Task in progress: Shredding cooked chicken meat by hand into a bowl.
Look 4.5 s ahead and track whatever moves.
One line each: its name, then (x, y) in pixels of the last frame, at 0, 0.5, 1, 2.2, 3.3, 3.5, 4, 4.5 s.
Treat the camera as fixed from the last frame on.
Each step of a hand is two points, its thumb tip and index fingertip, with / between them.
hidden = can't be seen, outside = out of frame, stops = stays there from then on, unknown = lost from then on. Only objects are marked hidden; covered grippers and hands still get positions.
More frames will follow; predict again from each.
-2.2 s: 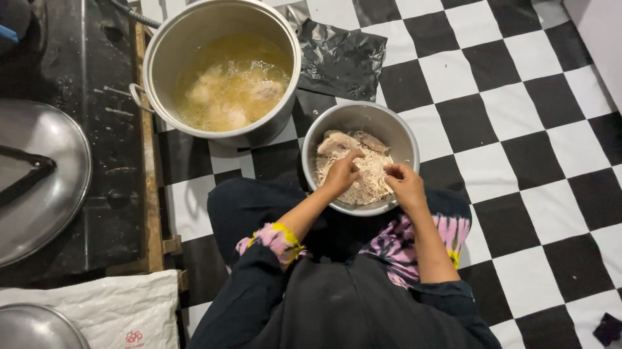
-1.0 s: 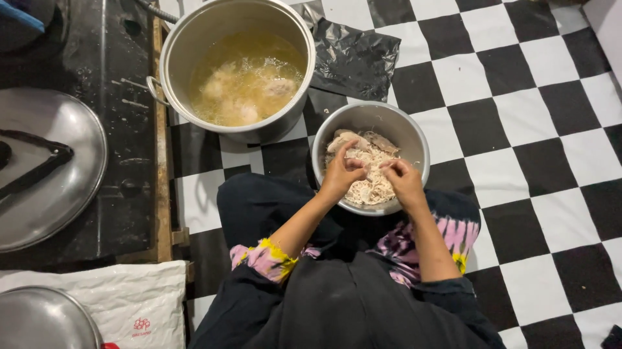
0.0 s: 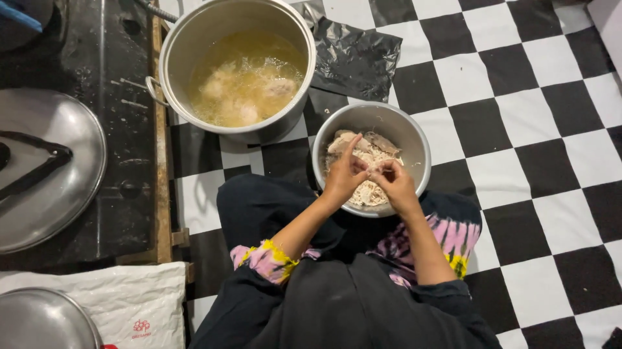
left hand: (366, 176)/(359, 135) (366, 174)/(358, 136) (366, 172)/(355, 133) (358, 182)/(364, 168) (366, 174)/(353, 136) stops
right hand: (370, 176)/(377, 171) (369, 177)/(375, 167) (369, 176)/(372, 167) (402, 174)/(401, 166) (376, 170)/(376, 164) (373, 175)/(375, 165) (381, 174)/(379, 165) (380, 177)/(378, 166)

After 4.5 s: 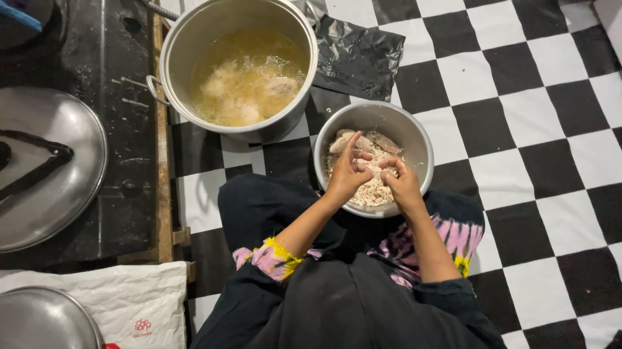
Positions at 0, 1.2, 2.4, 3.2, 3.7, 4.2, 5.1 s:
small chicken morsel: (377, 170) (391, 167) (378, 170) stops
left hand: (371, 176)/(357, 133) (374, 176)/(362, 145) (372, 172)/(352, 137) stops
right hand: (383, 178)/(381, 168) (394, 163)/(401, 155) (383, 173)/(385, 167) (385, 176)/(384, 163) (378, 178)/(383, 166) stops

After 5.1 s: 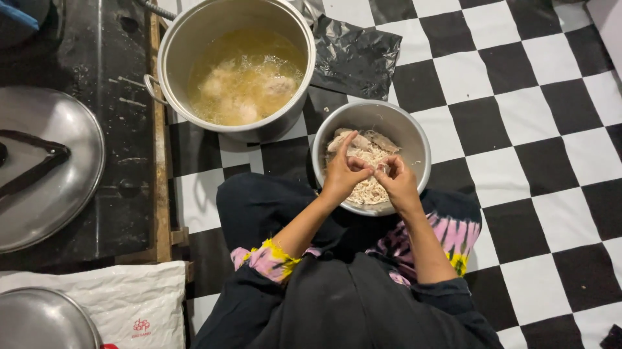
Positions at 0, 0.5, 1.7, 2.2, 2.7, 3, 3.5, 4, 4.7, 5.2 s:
small chicken morsel: (376, 170) (374, 169) (418, 147) (368, 172) hidden hidden hidden hidden hidden hidden
pile of shredded chicken: (368, 184) (368, 184) (368, 184) (368, 184) (356, 171) stops
left hand: (370, 173)/(353, 133) (368, 172)/(352, 130) (390, 191)/(399, 178) (367, 180)/(371, 158) (343, 179)/(346, 172) (370, 186)/(377, 181) (379, 176)/(380, 159) (368, 176)/(370, 151) (350, 184)/(349, 163) (349, 173)/(350, 149)
right hand: (372, 173)/(378, 165) (373, 176)/(378, 167) (420, 139)/(424, 130) (371, 179)/(372, 170) (380, 186)/(377, 178) (390, 167)/(392, 163) (390, 176)/(388, 169) (380, 175)/(380, 163) (368, 185)/(372, 184) (376, 168)/(375, 168)

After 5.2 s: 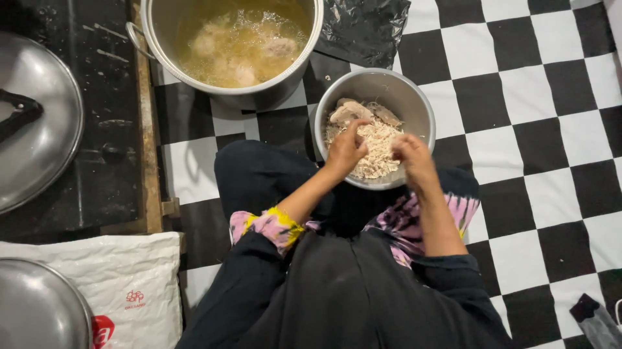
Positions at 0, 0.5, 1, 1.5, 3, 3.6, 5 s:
left hand: (363, 147)/(367, 122) (345, 141)/(348, 142) (349, 125)/(355, 121) (356, 125)/(360, 118) (364, 142)/(360, 139) (360, 145)/(362, 147) (363, 144)/(371, 124)
right hand: (393, 143)/(393, 143) (383, 154)/(383, 153) (360, 145)/(358, 151) (389, 138)/(386, 129) (392, 140)/(396, 135) (395, 151)/(397, 144) (389, 141)/(394, 125)

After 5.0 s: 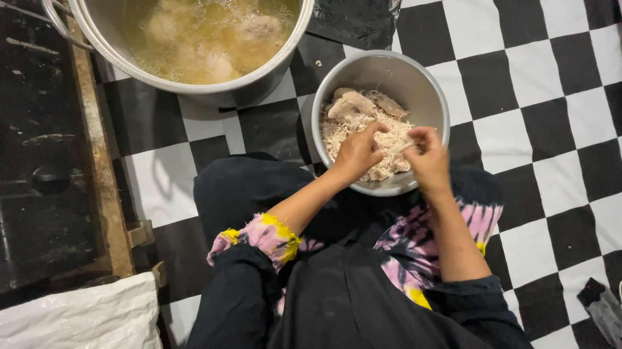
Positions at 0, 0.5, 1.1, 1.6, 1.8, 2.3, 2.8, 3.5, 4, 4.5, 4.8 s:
brownish cooked chicken piece: (389, 105) (380, 98) (393, 125) (409, 141) (387, 143) (401, 149) (382, 137) (381, 143) (380, 147) (389, 139) (386, 133)
left hand: (376, 156)/(384, 132) (368, 151)/(373, 154) (389, 145)/(382, 115) (380, 138)/(379, 127) (376, 149)/(388, 131) (384, 143)/(382, 109) (374, 148)/(381, 106) (364, 151)/(374, 147) (382, 150)/(386, 121) (374, 140)/(381, 115) (383, 148)/(384, 114)
right hand: (405, 152)/(410, 134) (387, 110)/(387, 100) (393, 137)/(398, 111) (410, 152)/(414, 132) (388, 152)/(393, 137) (396, 157)/(394, 148) (381, 143)/(381, 137) (409, 138)/(416, 135) (378, 156)/(384, 143) (392, 140)/(393, 144) (383, 151)/(394, 127)

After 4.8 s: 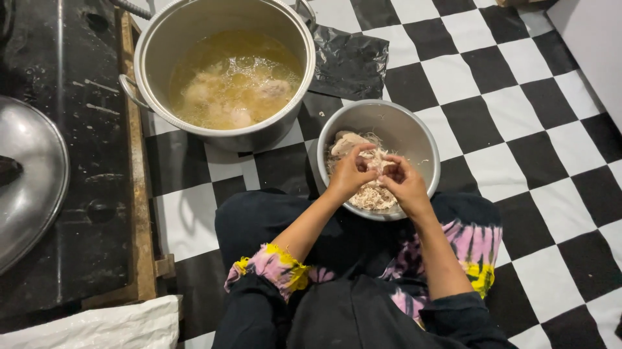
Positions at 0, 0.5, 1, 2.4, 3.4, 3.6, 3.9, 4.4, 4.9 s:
left hand: (377, 176)/(374, 148) (379, 172)/(378, 148) (378, 174)/(371, 141) (364, 166)/(362, 143) (363, 156)/(366, 139) (366, 160)/(363, 138) (360, 162)/(359, 142) (345, 157)/(355, 140) (347, 157)/(356, 143)
right hand: (378, 179)/(384, 159) (386, 171)/(386, 168) (377, 179)/(384, 172) (404, 152)/(412, 155) (379, 153)/(381, 147) (374, 165)/(374, 159) (377, 156)/(383, 155) (411, 154)/(407, 149) (365, 194)/(365, 190)

